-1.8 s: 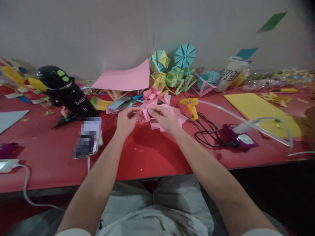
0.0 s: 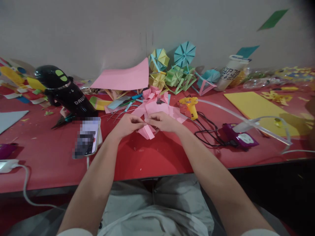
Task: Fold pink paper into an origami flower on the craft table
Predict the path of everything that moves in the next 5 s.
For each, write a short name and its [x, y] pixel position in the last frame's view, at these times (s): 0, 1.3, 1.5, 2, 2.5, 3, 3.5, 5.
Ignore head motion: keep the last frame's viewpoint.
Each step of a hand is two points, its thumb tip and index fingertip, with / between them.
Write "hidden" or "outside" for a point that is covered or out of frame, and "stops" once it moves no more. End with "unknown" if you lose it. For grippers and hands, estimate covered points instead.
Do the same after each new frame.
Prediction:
small folded pink paper: [147, 130] [149, 120] [149, 119] [148, 117] [144, 114] stops
left hand: [147, 125]/[145, 127] [148, 121]/[146, 116] [147, 121]/[145, 116] [146, 118]/[146, 113] [140, 113]/[141, 110] [144, 115]/[143, 112] [145, 115]/[143, 112] [142, 114]/[140, 108]
right hand: [143, 121]/[152, 126] [149, 113]/[151, 118] [148, 112]/[150, 117] [149, 110]/[150, 115] [148, 110]/[149, 111] [146, 113]/[149, 115] [146, 113]/[148, 115] [146, 114]/[147, 109]

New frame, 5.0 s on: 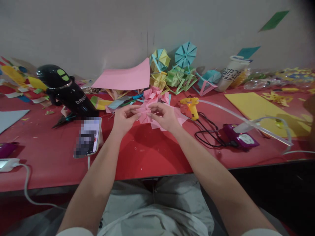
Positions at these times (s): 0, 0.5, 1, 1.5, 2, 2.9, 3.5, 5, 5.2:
left hand: [143, 114]/[141, 108] [143, 116]/[142, 117] [145, 115]/[143, 113] [140, 113]/[139, 116] [136, 110]/[136, 113] [146, 115]/[141, 122] [146, 112]/[141, 111] [142, 112]/[137, 119] [140, 113]/[138, 118]
right hand: [146, 114]/[148, 109] [146, 117]/[148, 117] [147, 114]/[146, 118] [146, 115]/[149, 120] [146, 115]/[149, 120] [146, 114]/[153, 120] [144, 117]/[149, 120] [144, 116]/[152, 125] [143, 117]/[150, 124]

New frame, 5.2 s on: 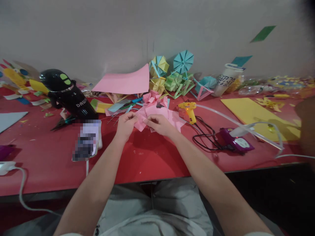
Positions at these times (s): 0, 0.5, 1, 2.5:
small folded pink paper: [141, 121] [143, 124] [155, 134] [146, 116]
right hand: [143, 120]/[149, 127] [146, 123]/[151, 128] [155, 129]/[160, 130] [153, 116]/[151, 115]

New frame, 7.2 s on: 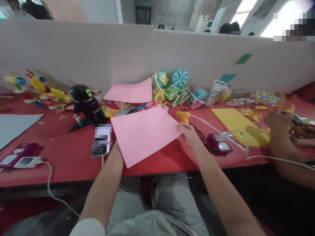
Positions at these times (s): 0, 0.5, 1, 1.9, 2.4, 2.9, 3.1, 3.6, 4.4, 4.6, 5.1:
large pink paper sheet: [145, 134] [142, 137] [148, 140] [155, 144] [160, 142] [154, 133] [151, 129] [153, 131] [144, 130] [144, 128] [148, 124]
right hand: [175, 127]/[178, 130] [166, 129]/[165, 125] [169, 124]/[168, 121] [171, 120]/[169, 120] [166, 118]/[166, 117] [167, 117]/[169, 114] [166, 118]/[170, 111] [163, 122]/[158, 116] [150, 149]/[146, 125] [154, 145]/[145, 128] [163, 133]/[152, 122]

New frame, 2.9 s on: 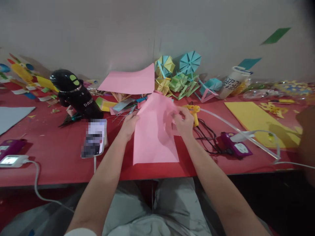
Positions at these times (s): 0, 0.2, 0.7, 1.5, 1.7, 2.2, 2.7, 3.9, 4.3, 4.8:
large pink paper sheet: [155, 131] [152, 126] [154, 128] [144, 127] [144, 125] [149, 120] [161, 99] [151, 134] [152, 135] [152, 137]
left hand: [141, 118]/[143, 114] [139, 114]/[140, 111] [137, 109]/[144, 109] [135, 119]/[132, 110] [134, 120]/[129, 108] [140, 121]/[136, 110] [135, 109]/[133, 103] [137, 114]/[137, 113] [143, 113]/[137, 111] [147, 119]/[142, 115]
right hand: [172, 112]/[174, 108] [170, 113]/[176, 104] [167, 118]/[161, 111] [150, 149]/[146, 121] [155, 144]/[144, 124] [167, 131]/[153, 118] [170, 115]/[171, 114] [162, 119]/[162, 118] stops

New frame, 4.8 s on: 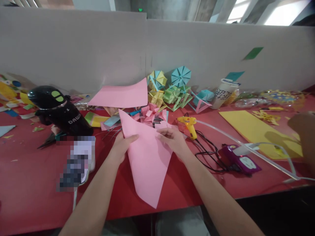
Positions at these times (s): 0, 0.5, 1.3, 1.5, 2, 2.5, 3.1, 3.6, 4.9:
large pink paper sheet: [148, 155] [148, 159] [154, 166] [157, 167] [157, 169] stops
left hand: [142, 136]/[136, 130] [143, 137]/[139, 131] [129, 128]/[126, 127] [126, 129]/[124, 127] [123, 129]/[125, 126] [121, 128]/[121, 126] [119, 128]/[120, 125] stops
right hand: [157, 136]/[157, 133] [157, 137]/[155, 132] [159, 144]/[156, 138] [161, 144]/[159, 138] [159, 144]/[158, 138] [159, 144]/[159, 140] [160, 144]/[159, 138] [161, 144]/[158, 138] [160, 143]/[157, 141]

